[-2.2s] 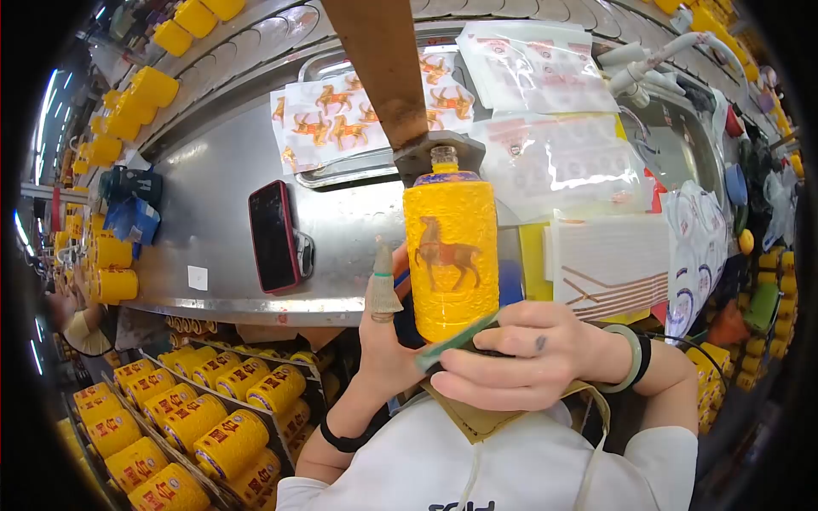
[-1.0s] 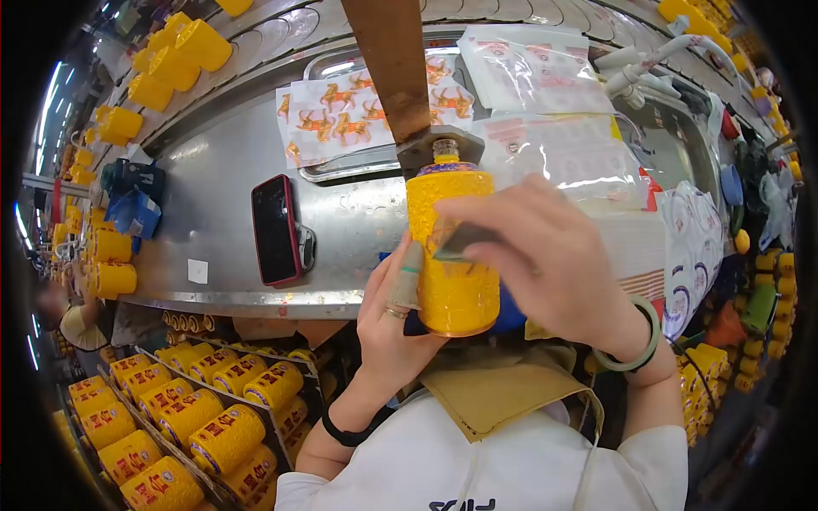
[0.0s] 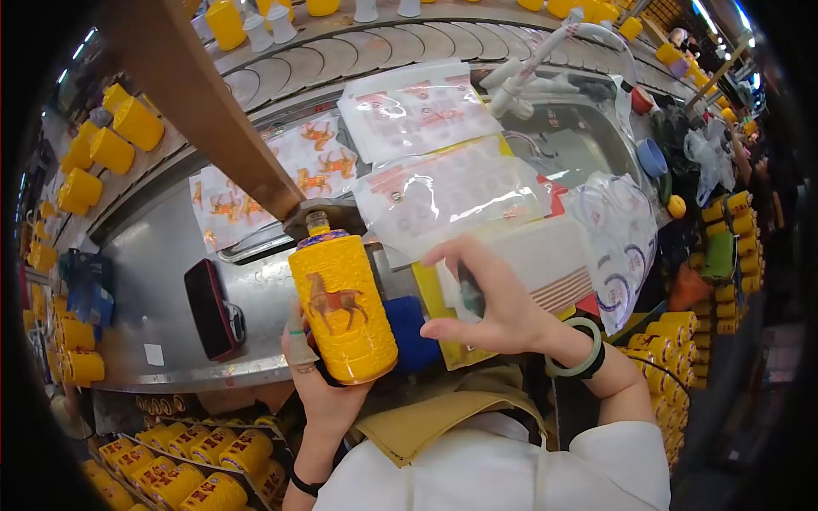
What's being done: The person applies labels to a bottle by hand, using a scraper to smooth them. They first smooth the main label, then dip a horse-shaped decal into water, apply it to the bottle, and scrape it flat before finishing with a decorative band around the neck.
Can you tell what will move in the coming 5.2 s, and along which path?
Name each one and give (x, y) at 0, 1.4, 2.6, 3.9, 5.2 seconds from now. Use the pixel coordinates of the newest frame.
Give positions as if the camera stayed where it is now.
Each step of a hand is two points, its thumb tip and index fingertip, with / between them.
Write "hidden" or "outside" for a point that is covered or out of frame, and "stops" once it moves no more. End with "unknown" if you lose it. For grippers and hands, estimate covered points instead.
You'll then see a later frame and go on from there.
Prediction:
green and black scraper: (470, 291) (470, 206) (553, 186) (408, 329) (411, 328)
small red lettering decal: hidden hidden (520, 206) (356, 344) (355, 344)
left hand: (384, 364)/(303, 305) (380, 350)/(302, 304) (366, 344)/(315, 308) (342, 341)/(300, 292) (339, 351)/(299, 296)
right hand: (431, 311)/(430, 273) (477, 221)/(442, 201) (537, 185)/(538, 180) (362, 341)/(382, 322) (367, 344)/(384, 320)

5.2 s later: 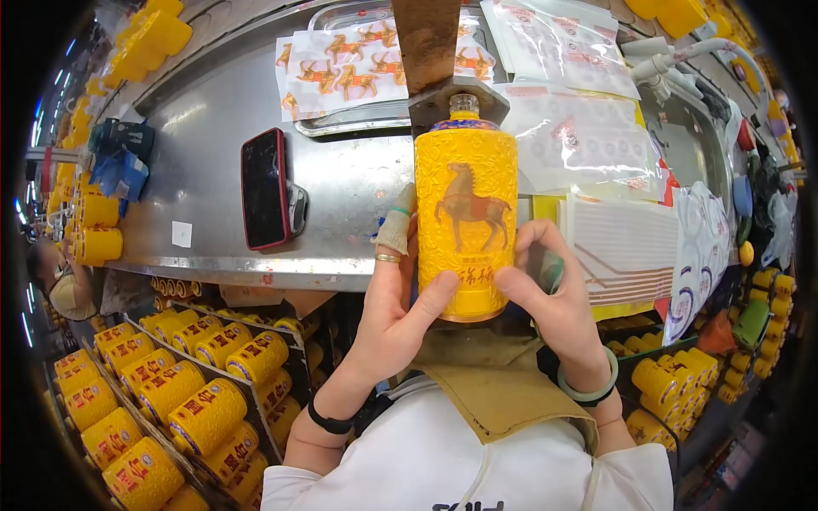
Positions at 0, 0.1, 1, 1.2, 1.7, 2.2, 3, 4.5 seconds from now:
green and black scraper: (550, 272) (549, 272) (549, 272) (548, 273) (549, 271) (546, 259) (562, 241) (543, 296)
left hand: (457, 278)/(413, 192) (455, 279)/(414, 193) (456, 279)/(414, 196) (457, 278)/(415, 195) (457, 278)/(414, 193) (465, 284)/(418, 193) (486, 309)/(406, 196) (461, 298)/(452, 257)
right hand: (491, 276)/(515, 253) (490, 276)/(514, 253) (488, 277)/(514, 253) (488, 278)/(513, 253) (488, 276)/(513, 251) (526, 270)/(534, 222) (564, 243)/(560, 219) (552, 277)/(555, 259)

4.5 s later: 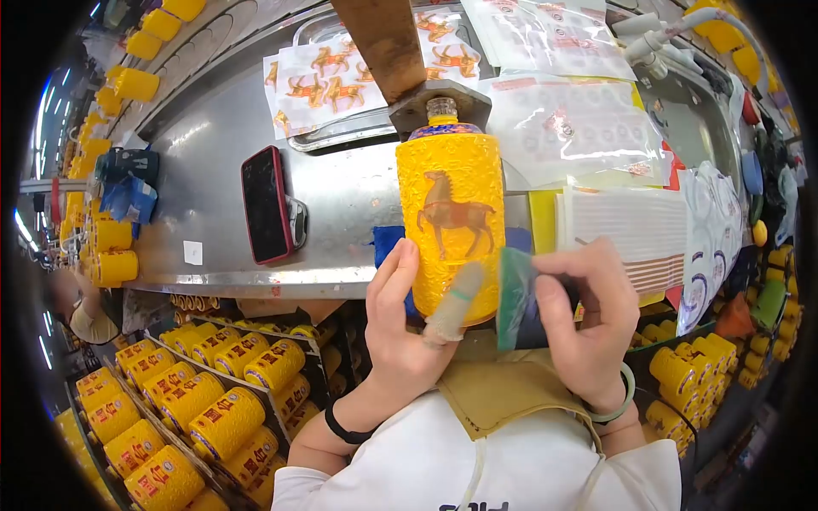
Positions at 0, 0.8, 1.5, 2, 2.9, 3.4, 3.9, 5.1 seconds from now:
green and black scraper: (532, 299) (471, 314) (553, 240) (542, 224) (505, 227) (467, 200) (431, 188) (512, 254)
small red lettering decal: hidden hidden hidden hidden (463, 282) (484, 272) (481, 277) (464, 279)
left hand: (456, 301)/(441, 263) (449, 300)/(422, 265) (460, 302)/(467, 251) (458, 300)/(450, 250) (457, 297)/(399, 233) (454, 305)/(394, 236) (453, 306)/(392, 234) (451, 307)/(383, 231)
right hand: (541, 278)/(542, 261) (479, 292)/(475, 279) (560, 234)/(562, 204) (547, 209)/(550, 186) (508, 226)/(505, 187) (481, 205)/(453, 171) (461, 182)/(431, 149) (516, 249)/(513, 206)

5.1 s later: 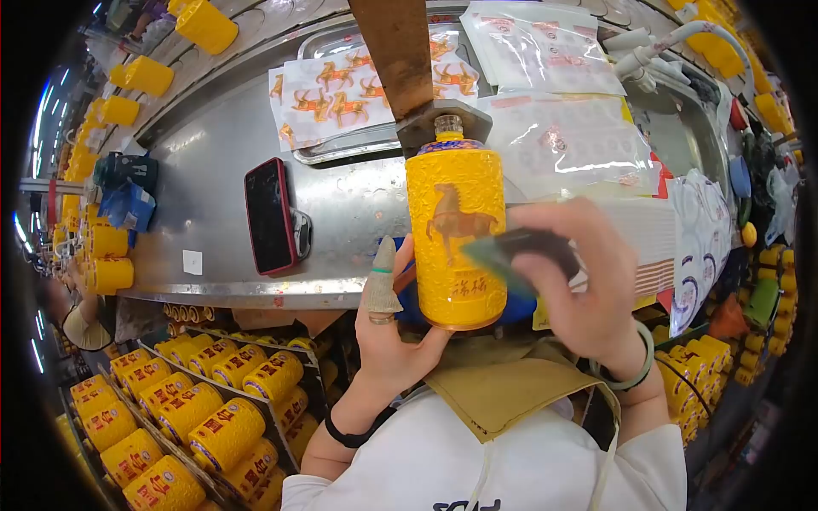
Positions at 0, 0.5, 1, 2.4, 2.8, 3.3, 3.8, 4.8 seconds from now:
yellow bottle with horse decal: (456, 233) (455, 233) (459, 234) (664, 399) (656, 396) hidden hidden hidden
green and black scraper: (518, 258) (542, 231) (596, 224) (658, 412) (689, 407) (641, 26) outside (201, 89)
small red lettering decal: (469, 285) (448, 288) hidden hidden hidden hidden hidden hidden
plain yellow bottle: (148, 77) (148, 77) (148, 77) (148, 77) (148, 77) hidden hidden (161, 161)
plain yellow bottle: (206, 26) (206, 26) (206, 26) (206, 26) (206, 26) (206, 26) outside (217, 109)
left hand: (456, 313)/(394, 241) (451, 312)/(397, 239) (454, 274)/(409, 201) (632, 355)/(672, 270) (622, 348)/(657, 285) (208, 62)/(232, 36) outside (160, 140)/(130, 144)
right hand: (520, 255)/(519, 215) (545, 213)/(551, 197) (610, 214)/(608, 192) (661, 405)/(663, 404) (693, 394)/(696, 395) (618, 25)/outside outside (209, 108)/(193, 79)

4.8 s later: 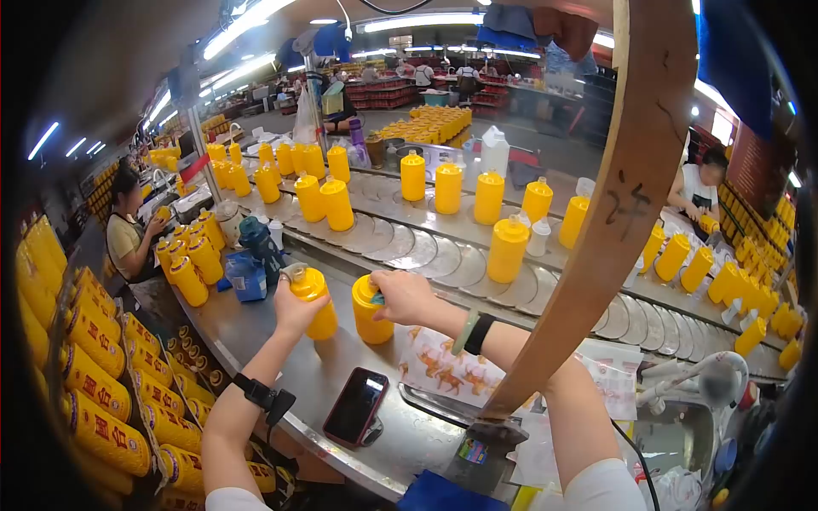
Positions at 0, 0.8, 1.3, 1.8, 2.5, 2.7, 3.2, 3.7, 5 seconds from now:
green and black scraper: (378, 299) hidden hidden (645, 315) outside outside outside hidden (665, 505)
plain yellow bottle: (507, 249) (547, 267) (582, 275) (610, 319) outside hidden outside outside (501, 494)
left hand: (326, 295)/(303, 270) (385, 263)/(370, 260) (381, 278)/(373, 273) (380, 279)/(368, 272) outside/(531, 497) outside/(533, 490) outside (480, 486)/(482, 472) (476, 488)/(468, 456)
right hand: (375, 317)/(377, 286) (552, 260)/(564, 232) (594, 256)/(598, 251) (621, 332)/(642, 304) outside outside outside outside/(520, 479) (652, 504)/(657, 500)

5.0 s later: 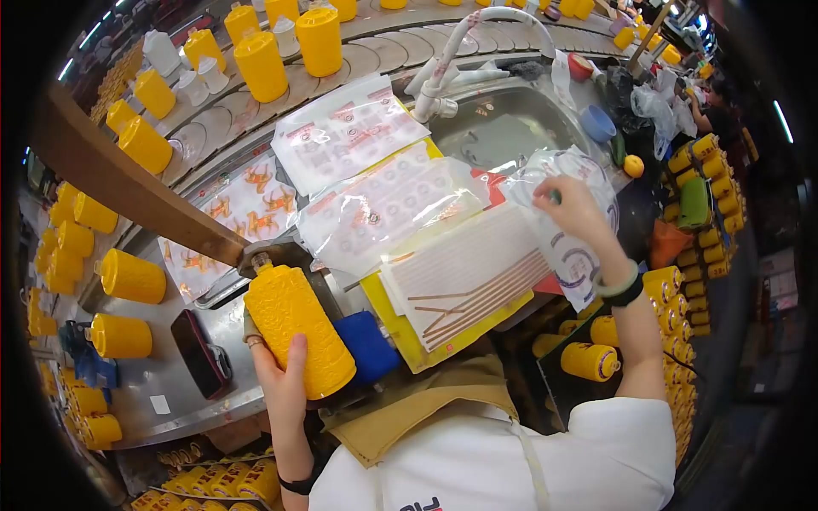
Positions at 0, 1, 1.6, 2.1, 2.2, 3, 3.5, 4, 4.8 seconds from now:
green and black scraper: (556, 197) (520, 139) (471, 180) (368, 274) (357, 272) (384, 276) (292, 237) (302, 233) (302, 232)
plain yellow bottle: (298, 328) (297, 328) (285, 332) (259, 335) (259, 335) (275, 332) (280, 321) (262, 313) (265, 312)
purple decorative band decal: (537, 189) (510, 155) (453, 209) (318, 280) (311, 291) (345, 222) (266, 223) (274, 248) (274, 250)
left hand: (294, 336)/(266, 310) (298, 334)/(267, 308) (297, 335)/(257, 299) (315, 324)/(257, 267) (316, 318)/(270, 262) (261, 323)/(215, 294) (311, 330)/(241, 294) (297, 312)/(234, 282) (293, 310)/(237, 283)
right hand: (536, 204)/(541, 196) (506, 130)/(505, 133) (473, 196)/(481, 200) (326, 272)/(342, 297) (318, 286)/(333, 300) (343, 267)/(333, 228) (266, 255)/(248, 205) (278, 252)/(271, 218) (281, 253)/(269, 215)

